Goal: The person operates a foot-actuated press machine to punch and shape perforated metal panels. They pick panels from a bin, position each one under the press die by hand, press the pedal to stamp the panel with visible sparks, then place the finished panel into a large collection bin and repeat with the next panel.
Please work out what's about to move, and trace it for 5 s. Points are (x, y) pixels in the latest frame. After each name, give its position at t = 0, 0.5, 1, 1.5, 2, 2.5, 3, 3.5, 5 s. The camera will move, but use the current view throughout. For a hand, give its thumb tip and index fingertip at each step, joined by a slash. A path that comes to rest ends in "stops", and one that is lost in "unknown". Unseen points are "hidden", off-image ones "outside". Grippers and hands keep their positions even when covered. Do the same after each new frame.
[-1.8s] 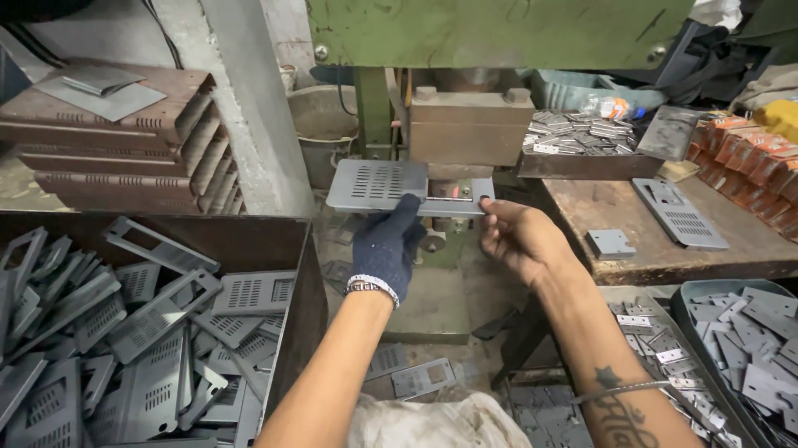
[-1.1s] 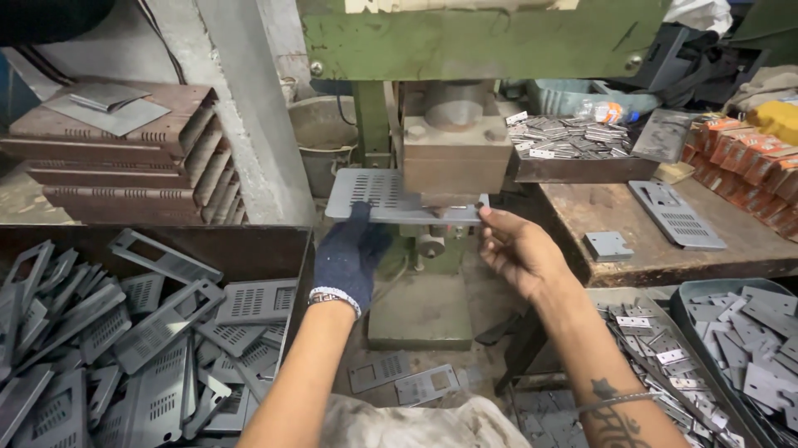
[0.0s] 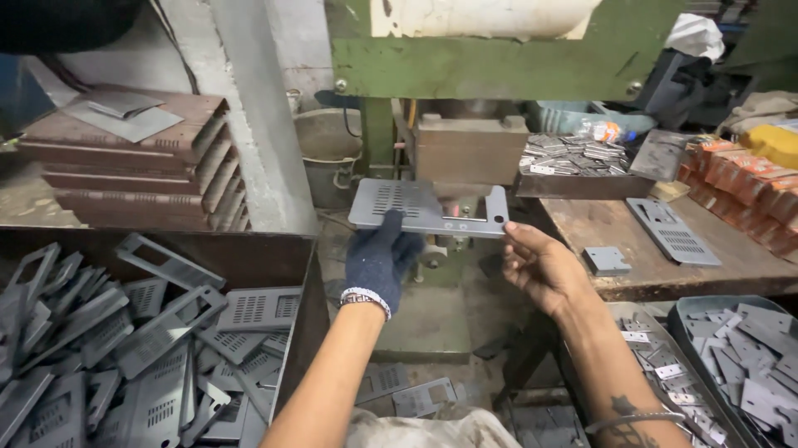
grey slotted metal panel: (428, 209) (420, 196) (396, 209) (407, 211) (375, 260) (403, 316) (430, 369) (477, 313) (479, 334)
small grey metal cover plate: (606, 258) (606, 258) (606, 258) (606, 258) (606, 258) (630, 250) (553, 260) (483, 354) (479, 378)
left hand: (395, 216)/(393, 214) (394, 211)/(396, 207) (357, 216)/(364, 211) (374, 215)/(380, 213) (348, 251)/(351, 240) unknown
right hand: (514, 227)/(513, 230) (500, 239)/(500, 245) (479, 227)/(475, 227) (514, 242)/(505, 247) (623, 276)/(633, 282) (607, 266)/(648, 258) (543, 295)/(568, 253) (486, 376)/(498, 310) (504, 355)/(505, 341)

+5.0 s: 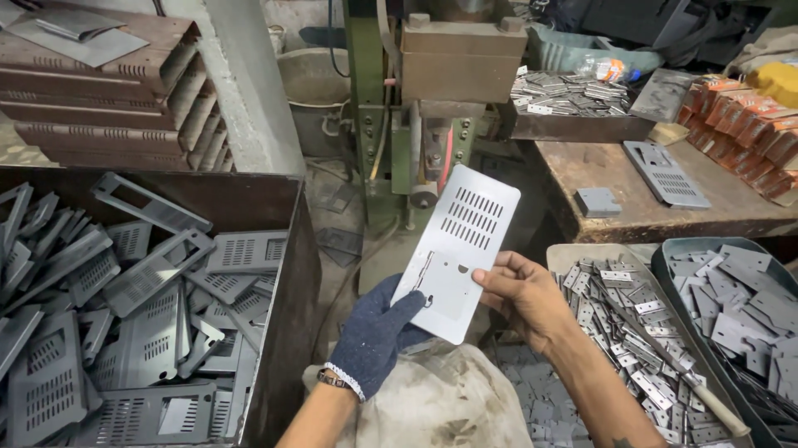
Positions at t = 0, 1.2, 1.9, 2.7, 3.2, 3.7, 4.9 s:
grey slotted metal panel: (456, 254) (462, 250) (464, 248) (463, 163) (450, 159) (449, 156) (453, 147)
small grey metal cover plate: (449, 284) (452, 278) (456, 276) (455, 167) (451, 161) (449, 155) (456, 144)
left hand: (417, 295)/(426, 282) (421, 287)/(431, 276) (423, 286)/(432, 276) (427, 182)/(437, 182) (423, 168)/(431, 168) (428, 186)/(427, 167) (438, 165)/(428, 139)
right hand: (480, 274)/(482, 262) (486, 272)/(489, 262) (487, 268)/(489, 260) (490, 161)/(487, 155) (478, 150)/(476, 149) (479, 148)/(475, 145) (485, 135)/(486, 131)

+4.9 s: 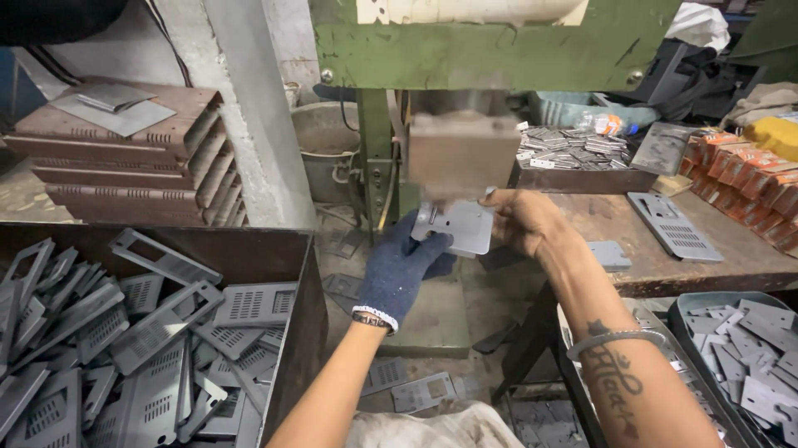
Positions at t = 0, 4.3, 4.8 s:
grey slotted metal panel: hidden (229, 277) (370, 306)
left hand: (444, 241)/(434, 213) (235, 302)/(243, 274) (378, 346)/(383, 327)

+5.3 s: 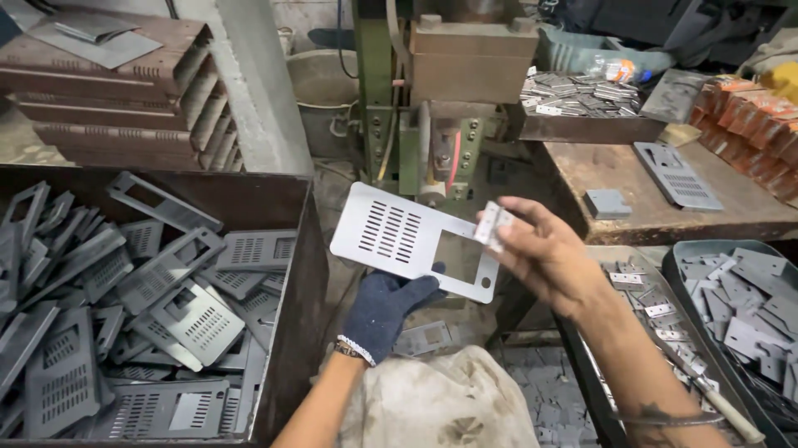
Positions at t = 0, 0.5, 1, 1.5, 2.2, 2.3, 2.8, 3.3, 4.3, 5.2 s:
grey slotted metal panel: (418, 241) (407, 240) (398, 232) (398, 225) (396, 214) (396, 213) (399, 179) (408, 127) (410, 127) (424, 133)
small metal hinge: (493, 225) (448, 258) (436, 256) (439, 248) (438, 239) (438, 236) (442, 202) (444, 139) (447, 139) (462, 142)
left hand: (429, 281)/(434, 265) (418, 279)/(423, 267) (411, 269)/(414, 252) (393, 254)/(397, 241) (394, 246)/(397, 232) (394, 244)/(397, 230) (392, 206)/(394, 194) (402, 137)/(396, 132) (361, 139)/(365, 137) (379, 140)/(379, 140)
right hand: (513, 219)/(503, 201) (460, 265)/(457, 237) (462, 257)/(469, 229) (480, 266)/(478, 262) (480, 257)/(479, 254) (480, 253)/(479, 250) (485, 211)/(483, 214) (486, 143)/(487, 146) (491, 148)/(490, 151) (505, 151)/(505, 155)

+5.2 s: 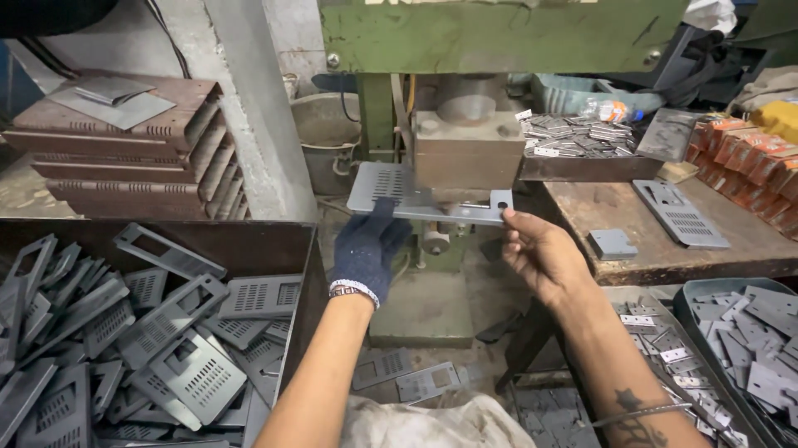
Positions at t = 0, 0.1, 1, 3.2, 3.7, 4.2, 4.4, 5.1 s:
grey slotted metal panel: (430, 197) (431, 197) (400, 189) hidden (463, 307) stops
small metal hinge: (469, 205) (470, 205) (433, 199) hidden (439, 326) stops
small grey metal cover plate: (612, 241) (612, 241) (612, 241) (487, 300) (470, 343) (467, 345) (470, 349) (463, 344)
left hand: (387, 205)/(386, 202) (387, 206)/(384, 203) (353, 199)/(358, 192) unknown
right hand: (511, 213)/(511, 217) (511, 213)/(511, 219) (477, 208)/(476, 210) (496, 331)/(515, 278) (481, 374)/(491, 312) (493, 344)/(515, 296) (494, 319)/(490, 314) (485, 315)/(487, 315)

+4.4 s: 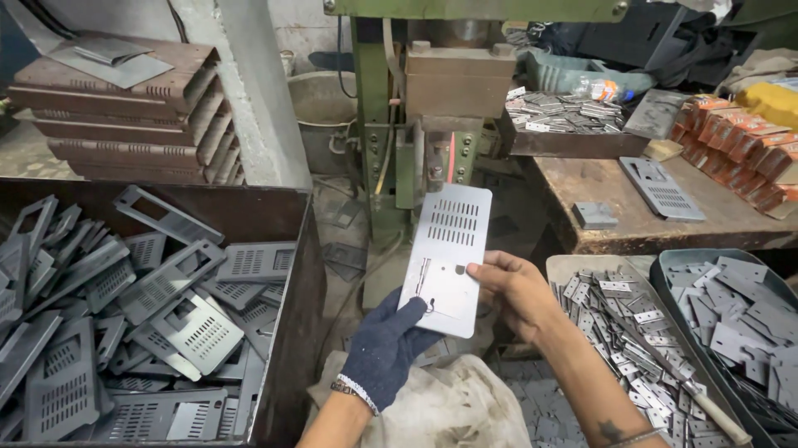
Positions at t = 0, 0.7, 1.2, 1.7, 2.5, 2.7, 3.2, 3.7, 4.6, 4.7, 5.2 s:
grey slotted metal panel: (446, 259) (444, 257) (442, 258) (440, 259) (440, 260) (440, 259) (443, 261) (450, 260) (491, 215) (488, 199) (451, 172)
small metal hinge: (423, 276) (419, 274) (417, 276) (415, 277) (413, 279) (414, 277) (417, 278) (423, 276) (460, 230) (457, 207) (426, 172)
small grey metal cover plate: (448, 287) (441, 282) (438, 284) (437, 285) (435, 287) (436, 287) (439, 286) (447, 285) (486, 232) (483, 209) (452, 172)
left hand: (417, 300)/(427, 286) (416, 299)/(423, 288) (415, 300)/(422, 290) (414, 303)/(419, 291) (412, 301)/(417, 291) (411, 301)/(417, 291) (413, 299)/(420, 290) (419, 299)/(427, 290) (456, 248)/(465, 243) (454, 226)/(463, 222) (427, 187)/(432, 181)
right hand: (473, 265)/(470, 262) (464, 261)/(467, 263) (462, 265)/(464, 264) (461, 265)/(463, 265) (460, 269)/(463, 269) (461, 269)/(463, 268) (463, 270)/(466, 270) (471, 270)/(472, 271) (515, 227)/(519, 229) (513, 205)/(515, 206) (476, 161)/(471, 163)

